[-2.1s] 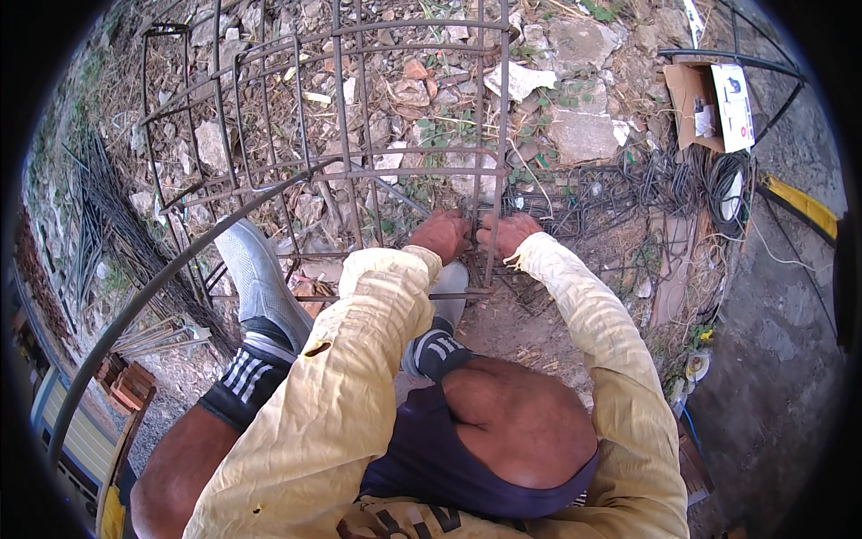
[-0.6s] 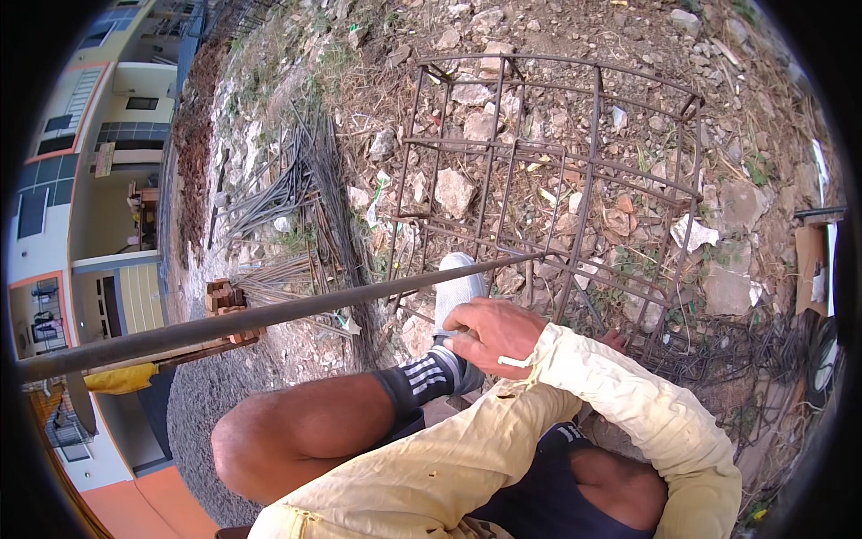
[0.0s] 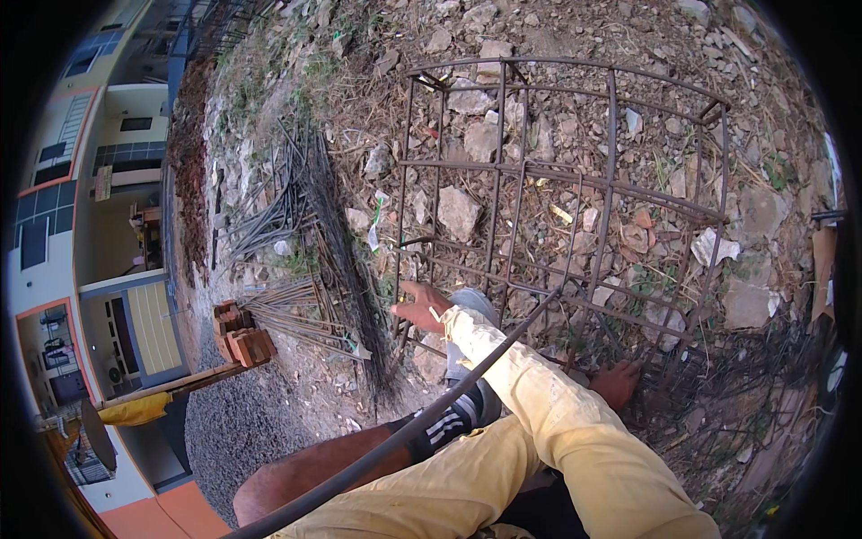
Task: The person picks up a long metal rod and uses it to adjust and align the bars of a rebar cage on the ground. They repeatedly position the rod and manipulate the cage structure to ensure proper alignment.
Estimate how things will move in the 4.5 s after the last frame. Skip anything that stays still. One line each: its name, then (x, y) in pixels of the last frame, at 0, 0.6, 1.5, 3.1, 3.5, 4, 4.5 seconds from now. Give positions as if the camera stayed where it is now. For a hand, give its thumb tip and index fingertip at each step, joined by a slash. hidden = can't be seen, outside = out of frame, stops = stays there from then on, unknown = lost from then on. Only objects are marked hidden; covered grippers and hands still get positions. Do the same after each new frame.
metal pincers with black and yellow handles: hidden (448, 456) (664, 400) (667, 385) (663, 384) (663, 388) (668, 382)
right hand: (394, 308)/(403, 288) (490, 464)/(491, 458) (672, 428)/(673, 420) (679, 408)/(674, 396) (679, 413)/(679, 392) (671, 406)/(686, 387) (674, 400)/(691, 395)

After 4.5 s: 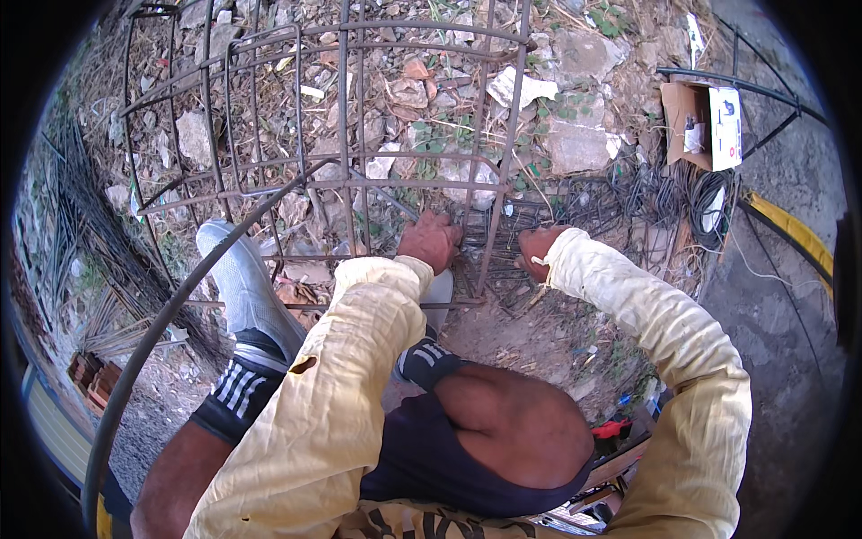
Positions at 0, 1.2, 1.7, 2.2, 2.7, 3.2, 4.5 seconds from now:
metal pincers with black and yellow handles: (502, 244) (500, 244) (501, 252) (502, 248) (496, 252) (501, 253) (549, 254)
right hand: (517, 262)/(536, 252) (524, 259)/(540, 244) (533, 264)/(535, 226) (517, 256)/(548, 257) (526, 281)/(549, 258) (522, 270)/(538, 242) (583, 287)/(585, 252)

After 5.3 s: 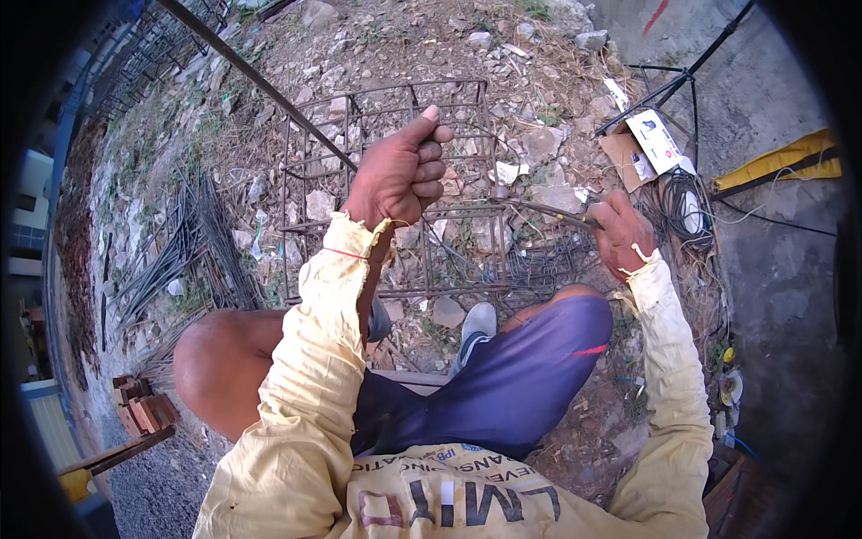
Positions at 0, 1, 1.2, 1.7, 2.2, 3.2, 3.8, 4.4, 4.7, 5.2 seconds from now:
metal pincers with black and yellow handles: (541, 209) (654, 172) (554, 161) (555, 143) (609, 132) (754, 168) (556, 169) (529, 200) (505, 204) (498, 239)
short piece of binding wire: (492, 143) (482, 28) outside (468, 68) hidden hidden hidden hidden hidden hidden
left hand: (438, 114)/(452, 143) outside/(269, 18) outside/(268, 13) (346, 47)/(293, 114) (500, 220)/(456, 221) (477, 164)/(479, 186) (479, 118)/(481, 135) (421, 202)/(407, 200) (428, 214)/(417, 212) (435, 260)/(422, 259)
right hand: (597, 226)/(591, 211) (671, 226)/(665, 201) (632, 228)/(615, 198) (570, 210)/(557, 194) (612, 182)/(577, 205) (706, 165)/(698, 133) (509, 187)/(504, 186) (525, 229)/(523, 220) (508, 236)/(504, 226) (489, 253)/(491, 252)

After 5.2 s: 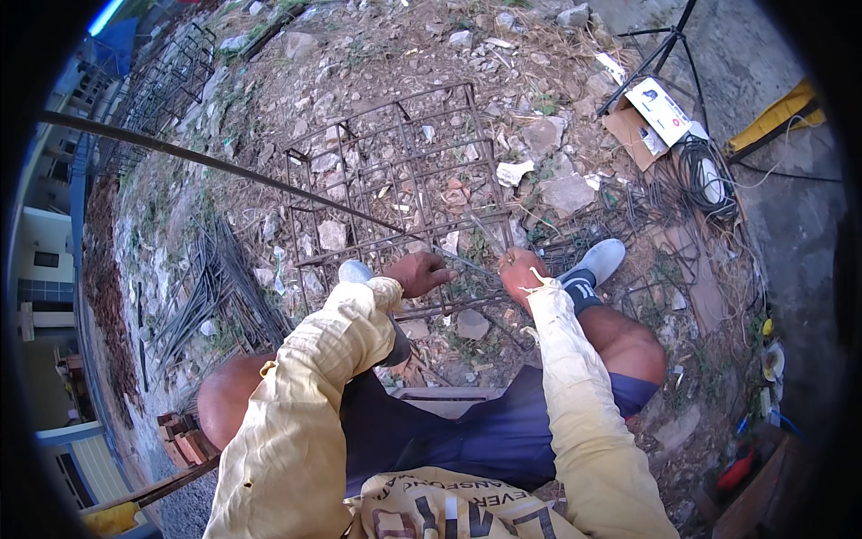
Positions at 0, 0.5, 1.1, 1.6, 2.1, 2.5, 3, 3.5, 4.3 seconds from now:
metal pincers with black and yellow handles: (509, 245) (490, 265) (475, 274) (476, 258) (458, 254) (463, 257) (467, 244) (460, 249) (454, 234)
left hand: (447, 276)/(435, 276) (464, 263)/(449, 267) (418, 264)/(422, 270) (443, 281)/(438, 271) (414, 248)/(431, 253) (417, 241)/(434, 251) (423, 247)/(431, 258) (433, 266)/(429, 273) (456, 280)/(447, 291)
right hand: (501, 262)/(505, 259) (485, 279)/(490, 279) (466, 288)/(467, 290) (462, 264)/(464, 263) (448, 268)/(446, 266) (454, 267)/(454, 271) (458, 259)/(454, 258) (453, 262)/(454, 262) (466, 267)/(472, 274)

